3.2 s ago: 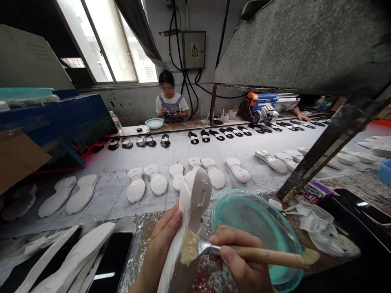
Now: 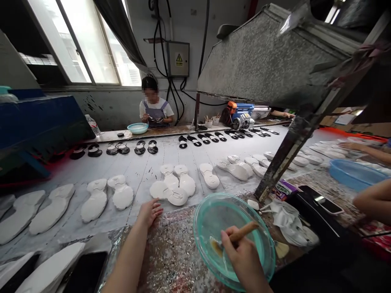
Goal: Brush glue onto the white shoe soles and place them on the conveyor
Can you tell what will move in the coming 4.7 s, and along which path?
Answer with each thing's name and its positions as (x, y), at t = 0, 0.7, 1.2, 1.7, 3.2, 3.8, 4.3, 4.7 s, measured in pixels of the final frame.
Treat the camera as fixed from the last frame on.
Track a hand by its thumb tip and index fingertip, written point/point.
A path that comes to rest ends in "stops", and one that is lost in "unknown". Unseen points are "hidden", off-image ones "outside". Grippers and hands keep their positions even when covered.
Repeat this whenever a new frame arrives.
wooden-handled glue brush: (235, 237) (234, 239) (229, 238) (219, 277) (187, 279) (178, 279) (229, 258) (241, 231)
white shoe sole: (168, 193) (169, 188) (155, 195) (167, 221) (148, 219) (153, 225) (162, 236) (104, 220)
left hand: (157, 198)/(158, 199) (174, 189)/(176, 192) (151, 202)/(159, 198) (154, 214)/(170, 215) (141, 248)/(152, 244) (143, 218)/(156, 218) (153, 230)/(157, 243) (117, 231)/(129, 217)
right hand: (221, 232)/(223, 245) (222, 233)/(226, 246) (218, 234)/(226, 248) (195, 275)/(191, 267) (167, 276)/(163, 277) (182, 284)/(177, 281) (196, 248)/(189, 247) (219, 225)/(217, 231)

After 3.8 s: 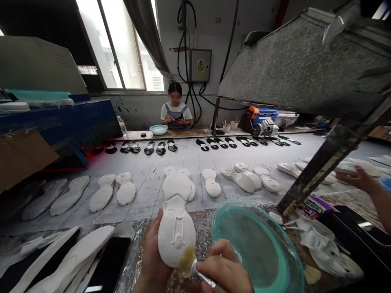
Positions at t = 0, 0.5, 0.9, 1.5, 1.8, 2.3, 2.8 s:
wooden-handled glue brush: (200, 275) (256, 264) (264, 242) (249, 244) (236, 271) (205, 276) (227, 268)
white shoe sole: (177, 220) (187, 231) (135, 209) (171, 254) (182, 241) (179, 229) (176, 225)
left hand: (167, 212)/(178, 213) (179, 223)/(181, 237) (144, 221)/(155, 209) (168, 229)/(179, 229) (173, 224)/(180, 216) (171, 207)/(174, 204) (166, 203)/(178, 202)
right hand: (205, 281)/(199, 277) (220, 248)/(213, 246) (239, 232)/(237, 238) (237, 236)/(240, 256) (205, 251)/(199, 252) (196, 267)/(189, 263) (201, 261)/(197, 269)

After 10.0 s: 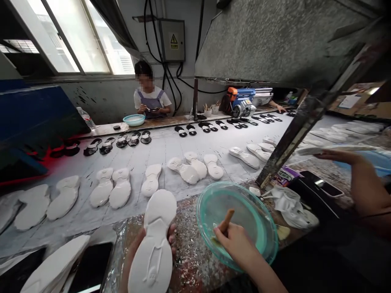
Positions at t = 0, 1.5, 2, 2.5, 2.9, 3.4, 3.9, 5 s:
wooden-handled glue brush: (224, 225) (195, 291) outside (224, 268) (248, 218) (234, 225) (172, 289) (223, 246)
white shoe sole: (153, 244) (151, 216) (146, 219) (164, 228) (116, 216) (161, 242) (161, 226) (159, 244)
left hand: (147, 225)/(169, 225) (134, 221)/(154, 211) (127, 223)/(151, 211) (149, 228)/(161, 219) (123, 226)/(139, 210) (157, 224)/(168, 221) (146, 216)/(164, 208) (151, 227)/(159, 227)
right hand: (217, 224)/(221, 237) (188, 276)/(177, 272) outside (193, 259)/(185, 254) (226, 215)/(225, 222) (221, 220)/(225, 237) (182, 275)/(172, 276) (198, 230)/(194, 237)

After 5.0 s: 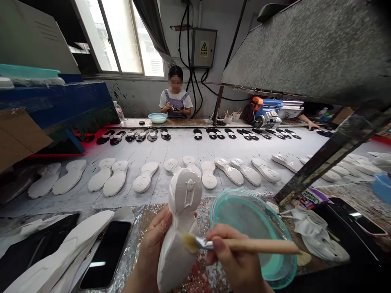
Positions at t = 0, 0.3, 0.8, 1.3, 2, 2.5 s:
wooden-handled glue brush: (239, 245) (243, 250) (200, 268) (216, 270) (245, 273) (259, 260)
white shoe sole: (180, 228) (184, 228) (173, 214) (170, 217) (172, 232) (181, 236)
left hand: (176, 211)/(180, 214) (179, 211)/(182, 215) (162, 195)/(173, 193) (166, 194)/(178, 195) (177, 194)/(196, 211) (184, 198)/(198, 219)
right hand: (216, 225)/(210, 231) (212, 224)/(206, 227) (208, 271)/(199, 262) unknown

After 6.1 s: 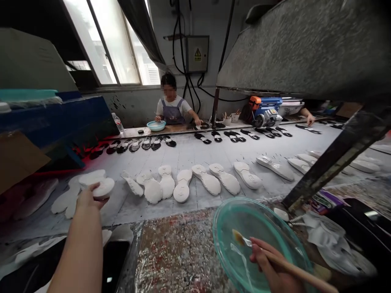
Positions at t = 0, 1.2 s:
wooden-handled glue brush: (280, 262) outside
white shoe sole: (96, 183) (81, 201)
left hand: (97, 175)/(98, 176) (180, 220)/(196, 223)
right hand: (253, 247)/(250, 244) (229, 279)/(222, 277)

